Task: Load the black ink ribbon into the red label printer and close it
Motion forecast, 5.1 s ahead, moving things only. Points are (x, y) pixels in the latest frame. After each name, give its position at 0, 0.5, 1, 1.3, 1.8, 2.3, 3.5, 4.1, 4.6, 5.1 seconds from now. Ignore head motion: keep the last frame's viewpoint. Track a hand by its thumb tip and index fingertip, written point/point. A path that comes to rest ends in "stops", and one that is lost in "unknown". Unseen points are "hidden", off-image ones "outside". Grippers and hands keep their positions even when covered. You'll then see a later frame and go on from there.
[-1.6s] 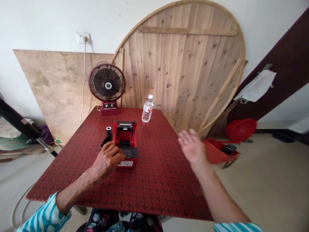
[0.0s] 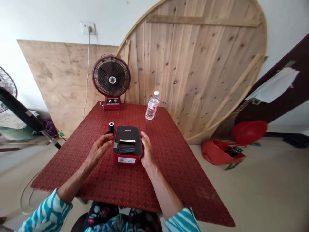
black ink ribbon roll: hidden hidden (127, 142) (127, 142) (128, 140) (111, 120) (102, 129) stops
black ink ribbon roll: (112, 128) (112, 128) (112, 128) (112, 128) (112, 128) (112, 128) (112, 128) (112, 125) (107, 132) (129, 136)
left hand: (113, 141)/(115, 136) (118, 144)/(117, 138) (117, 145)/(117, 138) (121, 138)/(123, 135) (126, 142)/(131, 142) (110, 123)/(113, 115) (107, 126)/(110, 121) (111, 126)/(114, 123) (106, 133)/(111, 125) (129, 140)/(131, 134)

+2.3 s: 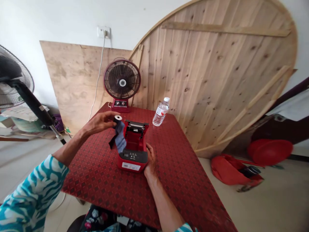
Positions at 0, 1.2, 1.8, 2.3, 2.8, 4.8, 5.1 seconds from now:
black ink ribbon roll: (118, 122) (109, 130) stops
black ink ribbon roll: (117, 129) (117, 129) (118, 127) (114, 134) (134, 141) (133, 148) hidden
left hand: (116, 125)/(120, 117) (112, 127)/(115, 123) (117, 128)/(119, 125) (112, 135)/(117, 127) (134, 145)/(137, 138) (127, 160)/(132, 161) (128, 162)/(132, 162)
right hand: (146, 147)/(144, 144) (146, 146)/(145, 143) (146, 146)/(144, 143) (145, 146)/(144, 143) (145, 146)/(143, 142) (149, 125)/(144, 128) (145, 144)/(145, 136)

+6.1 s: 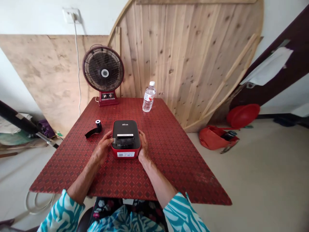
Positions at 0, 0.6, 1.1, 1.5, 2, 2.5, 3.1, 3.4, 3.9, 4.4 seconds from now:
black ink ribbon roll: (98, 125) (98, 125) (98, 125) (98, 125) (98, 125) (98, 125) (98, 125) (99, 126) (124, 130) (126, 135)
black ink ribbon roll: hidden (126, 135) (126, 135) (126, 133) (123, 129) (109, 123) (108, 126) stops
left hand: (114, 139)/(116, 131) (115, 141)/(116, 131) (120, 133)/(123, 130) (126, 136)/(128, 137) (117, 130)/(122, 122) (108, 124)/(108, 121) (99, 125)/(99, 121) (102, 126)/(101, 124) (123, 134)/(124, 127) (125, 136)/(129, 134)

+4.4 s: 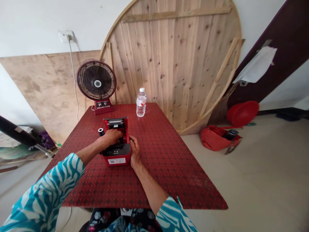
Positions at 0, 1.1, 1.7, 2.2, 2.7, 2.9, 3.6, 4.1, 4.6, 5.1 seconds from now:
black ink ribbon roll: (118, 141) (116, 142) (115, 148) hidden hidden hidden hidden hidden (118, 142) (119, 141)
left hand: (118, 142)/(122, 140) (114, 153)/(117, 154) (112, 160)/(117, 155) (110, 153)/(110, 143) (99, 150)/(103, 142) (95, 145)/(98, 139) (106, 145)/(108, 139) (107, 147)/(108, 138) (106, 148)/(108, 139) (118, 141)/(122, 140)
right hand: (131, 140)/(129, 137) (131, 140)/(129, 136) (129, 129)/(127, 129) (129, 136)/(129, 131) (168, 123)/(166, 119) (152, 130)/(152, 126) (131, 140)/(129, 137) stops

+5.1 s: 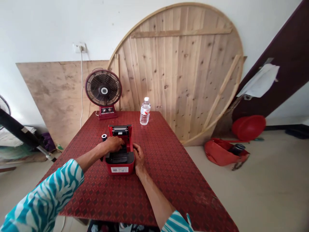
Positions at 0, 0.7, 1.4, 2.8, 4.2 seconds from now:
black ink ribbon roll: (121, 148) (99, 132) (98, 145) (93, 145) (93, 145)
black ink ribbon roll: (104, 138) (104, 138) (104, 138) (120, 146) (119, 149)
left hand: (120, 147)/(124, 147) (99, 136)/(101, 127) (102, 140)/(104, 136) (121, 149)/(124, 148) (116, 166)/(120, 163)
right hand: (134, 149)/(132, 144) (134, 149)/(132, 144) (134, 149)/(132, 144) (134, 148)/(131, 144) (134, 133)/(132, 130)

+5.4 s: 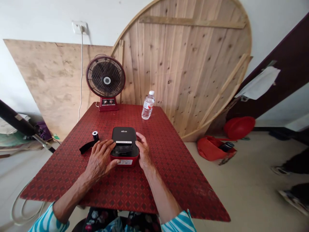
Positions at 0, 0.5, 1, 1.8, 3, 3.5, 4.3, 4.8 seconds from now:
black ink ribbon roll: (96, 137) (96, 137) (96, 137) (96, 137) (96, 137) (96, 137) (99, 137) (124, 140)
black ink ribbon roll: hidden hidden hidden (124, 142) (105, 123) (107, 133) stops
left hand: (118, 159)/(117, 145) (112, 145)/(111, 139) (112, 146)/(112, 139) (115, 140)/(117, 136) (105, 125)/(107, 119) (105, 131)/(105, 124) (99, 139)/(101, 131) (122, 141)/(126, 137)
right hand: (136, 141)/(136, 134) (138, 143)/(135, 139) (138, 143)/(135, 139) (138, 143)/(135, 140) (138, 143)/(135, 140) (138, 143)/(136, 140) (137, 143)/(135, 139) (137, 143)/(134, 138)

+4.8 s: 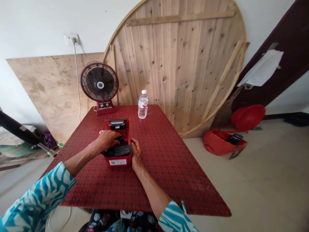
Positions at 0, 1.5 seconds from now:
black ink ribbon roll: (119, 141) (112, 145)
left hand: (117, 142)/(121, 138) (116, 159)/(120, 157)
right hand: (132, 143)/(130, 139) (133, 133)/(133, 129)

